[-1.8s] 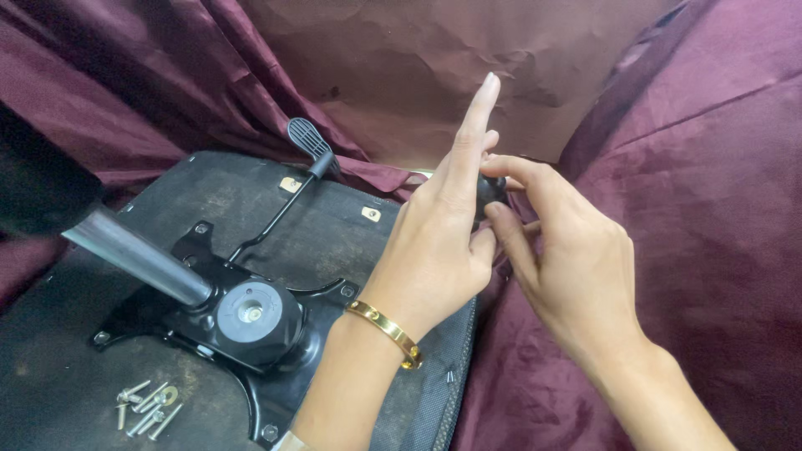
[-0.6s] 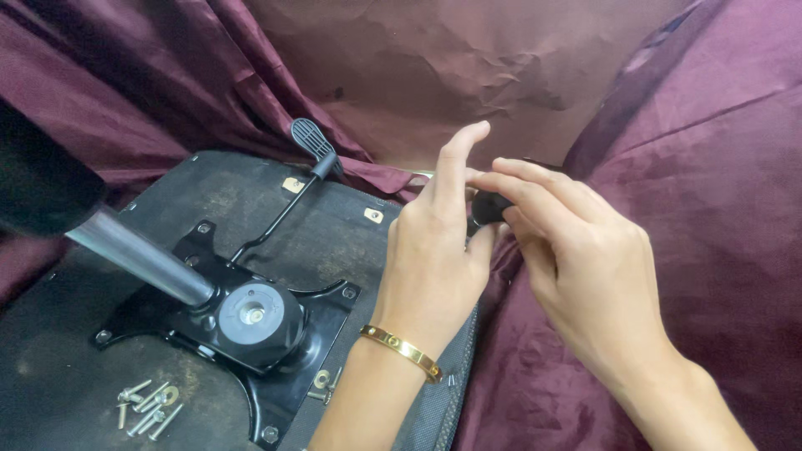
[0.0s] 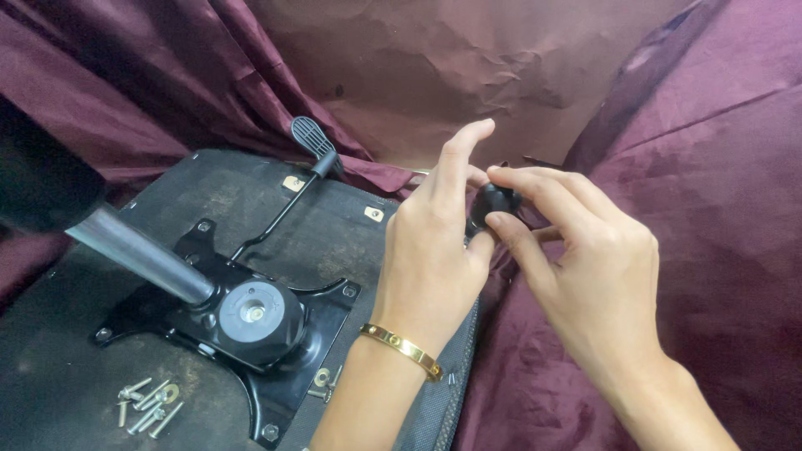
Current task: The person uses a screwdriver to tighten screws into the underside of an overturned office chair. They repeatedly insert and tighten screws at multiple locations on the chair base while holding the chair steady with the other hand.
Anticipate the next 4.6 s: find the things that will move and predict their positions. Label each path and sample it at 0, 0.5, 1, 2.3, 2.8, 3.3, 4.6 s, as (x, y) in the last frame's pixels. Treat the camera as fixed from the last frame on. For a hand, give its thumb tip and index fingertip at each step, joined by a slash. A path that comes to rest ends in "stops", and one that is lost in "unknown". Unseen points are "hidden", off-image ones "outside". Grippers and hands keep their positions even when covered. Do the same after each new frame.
left hand: (492, 229)/(485, 123) (490, 225)/(481, 143) (484, 225)/(489, 147) (485, 230)/(481, 160) (489, 227)/(484, 153) (493, 224)/(488, 141) (481, 222)/(482, 142)
right hand: (493, 219)/(502, 173) (488, 219)/(515, 167) (484, 218)/(521, 184) (479, 225)/(519, 188) (479, 207)/(502, 168) (494, 212)/(483, 168) (476, 210)/(493, 165)

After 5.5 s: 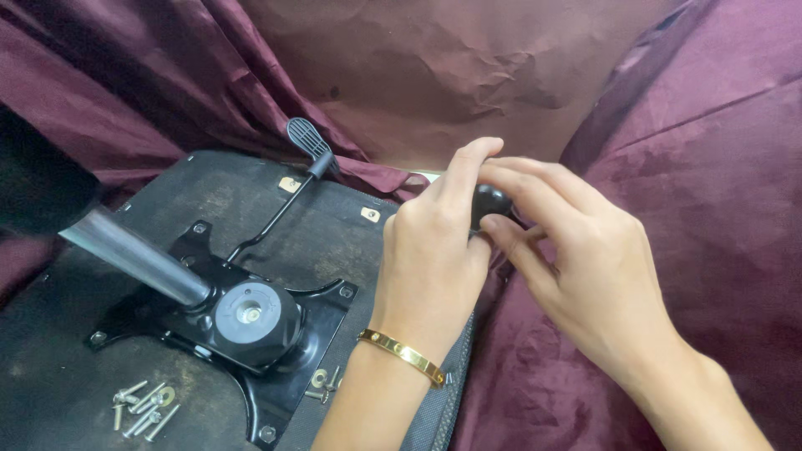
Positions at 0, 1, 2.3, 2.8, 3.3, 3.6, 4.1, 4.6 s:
black-handled screwdriver: (489, 205) (494, 207) (492, 212) (485, 215) (508, 211) (514, 201) (549, 293) (538, 388)
left hand: (481, 223)/(489, 136) (498, 223)/(496, 120) (491, 231)/(486, 132) (481, 233)/(486, 124) (481, 247)/(466, 154) (483, 387)/(427, 296) (491, 387)/(439, 304) outside/(411, 373)
right hand: (488, 226)/(485, 169) (479, 213)/(513, 187) (472, 220)/(510, 195) (471, 231)/(487, 190) (481, 222)/(510, 186) (511, 159)/(564, 149) (552, 309)/(572, 278) (537, 438)/(550, 405)

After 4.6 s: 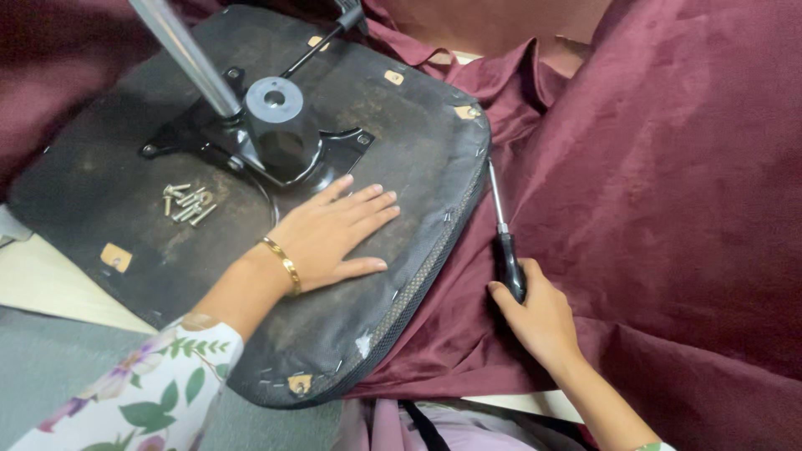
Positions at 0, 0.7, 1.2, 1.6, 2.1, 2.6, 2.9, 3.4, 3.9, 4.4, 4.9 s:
black-handled screwdriver: (506, 248) (516, 252) (511, 242) (510, 243) (498, 246) (502, 249) (504, 252) (497, 166) (436, 110) (413, 131) (413, 131)
silver screw: hidden (354, 185) (354, 185) (354, 185) hidden hidden hidden (400, 57) stops
left hand: (383, 269)/(393, 205) (354, 290)/(348, 230) (348, 241)/(322, 181) (347, 223)/(335, 186) (382, 188)/(376, 183) (391, 51)/(384, 42) (406, 54)/(403, 43) (398, 65)/(392, 14) (395, 68)/(385, 32) (397, 64)/(393, 49) (393, 61)/(392, 52)
right hand: (493, 283)/(514, 266) (504, 284)/(522, 272) (503, 274)/(516, 268) (501, 270)/(507, 268) (491, 274)/(493, 264) (490, 275)/(494, 269) (495, 282)/(496, 267) (477, 201)/(480, 192) (417, 132)/(426, 139) (444, 96)/(448, 96) (499, 93)/(483, 74)

